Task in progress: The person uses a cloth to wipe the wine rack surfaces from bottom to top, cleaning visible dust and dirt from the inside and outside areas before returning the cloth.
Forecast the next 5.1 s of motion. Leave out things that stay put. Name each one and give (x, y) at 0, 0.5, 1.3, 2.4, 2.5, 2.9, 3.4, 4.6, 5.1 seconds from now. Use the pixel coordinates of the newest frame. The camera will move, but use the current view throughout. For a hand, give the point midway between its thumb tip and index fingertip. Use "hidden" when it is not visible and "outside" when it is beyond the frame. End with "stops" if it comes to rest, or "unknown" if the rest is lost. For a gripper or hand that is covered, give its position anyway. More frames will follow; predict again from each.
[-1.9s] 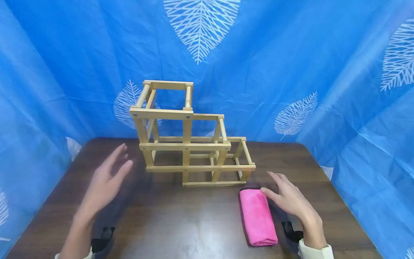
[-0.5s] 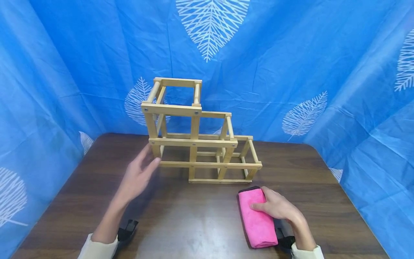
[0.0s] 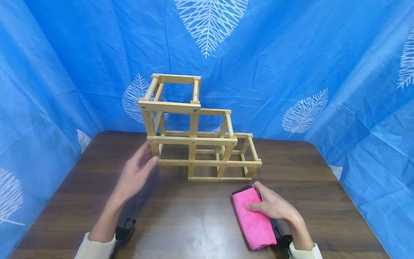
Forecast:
pink cloth with dark edge: (254, 218) (246, 195) (243, 193) (241, 151) (243, 150) (241, 150) (226, 153) (226, 151) (221, 152)
left hand: (154, 148) (154, 147) (154, 148) (154, 148) (155, 148) (157, 149) (157, 150) (160, 149) (161, 152)
right hand: (250, 202) (248, 186) (245, 180) (250, 142) (248, 143) (240, 149) (224, 153) (225, 148) (221, 150)

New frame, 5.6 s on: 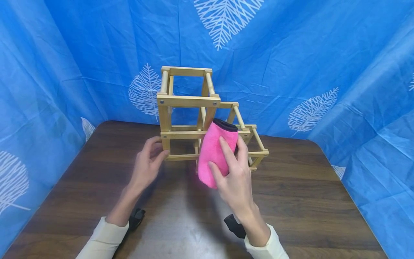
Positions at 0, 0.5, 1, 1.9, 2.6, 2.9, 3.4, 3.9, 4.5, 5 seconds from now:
pink cloth with dark edge: (217, 153) (203, 158) (179, 161) (212, 159) (249, 153) (255, 154) (246, 158) (237, 170) (215, 175) (202, 179)
right hand: (215, 151) (199, 156) (175, 159) (211, 156) (250, 150) (255, 150) (245, 157) (237, 166) (215, 168) (200, 172)

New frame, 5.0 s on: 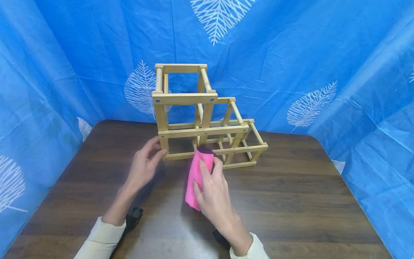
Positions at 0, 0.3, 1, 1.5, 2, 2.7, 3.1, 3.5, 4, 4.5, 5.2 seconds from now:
pink cloth with dark edge: (199, 178) (188, 179) (185, 177) (212, 175) (238, 171) (244, 169) (254, 167) (270, 165) (244, 168) (239, 168) (239, 153)
right hand: (198, 171) (185, 172) (182, 170) (212, 168) (239, 164) (245, 163) (256, 161) (272, 157) (246, 162) (242, 160) (243, 146)

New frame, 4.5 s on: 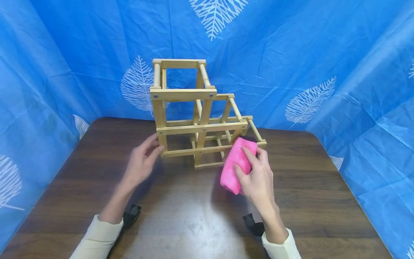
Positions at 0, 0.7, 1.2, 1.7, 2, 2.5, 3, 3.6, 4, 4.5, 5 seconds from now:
pink cloth with dark edge: (238, 165) (238, 150) (235, 162) (214, 160) (207, 161) (210, 162) (212, 160) (211, 162) (215, 164) (253, 172) (248, 173)
right hand: (240, 157) (242, 143) (239, 153) (218, 151) (211, 149) (213, 151) (214, 149) (215, 153) (219, 155) (258, 163) (252, 163)

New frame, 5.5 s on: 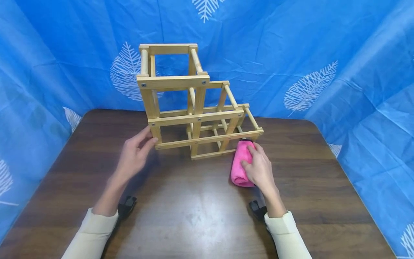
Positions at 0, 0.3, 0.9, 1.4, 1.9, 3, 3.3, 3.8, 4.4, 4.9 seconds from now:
pink cloth with dark edge: (243, 163) (239, 164) (230, 167) (229, 169) (221, 172) (203, 170) (208, 170) (219, 171) (227, 171) (236, 168)
right hand: (247, 153) (243, 154) (233, 156) (231, 158) (221, 162) (203, 160) (209, 161) (221, 162) (229, 162) (239, 159)

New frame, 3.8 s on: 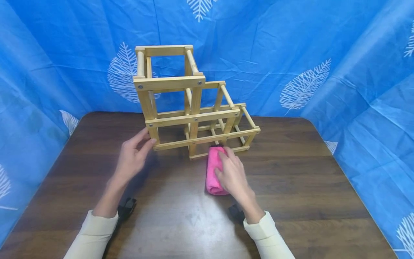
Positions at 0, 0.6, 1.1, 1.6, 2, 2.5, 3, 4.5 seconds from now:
pink cloth with dark edge: (217, 170) (225, 170) (234, 167) (243, 164) (239, 164) (225, 166) (226, 163) (218, 166)
right hand: (219, 161) (226, 161) (237, 157) (248, 155) (242, 154) (228, 156) (231, 151) (223, 153)

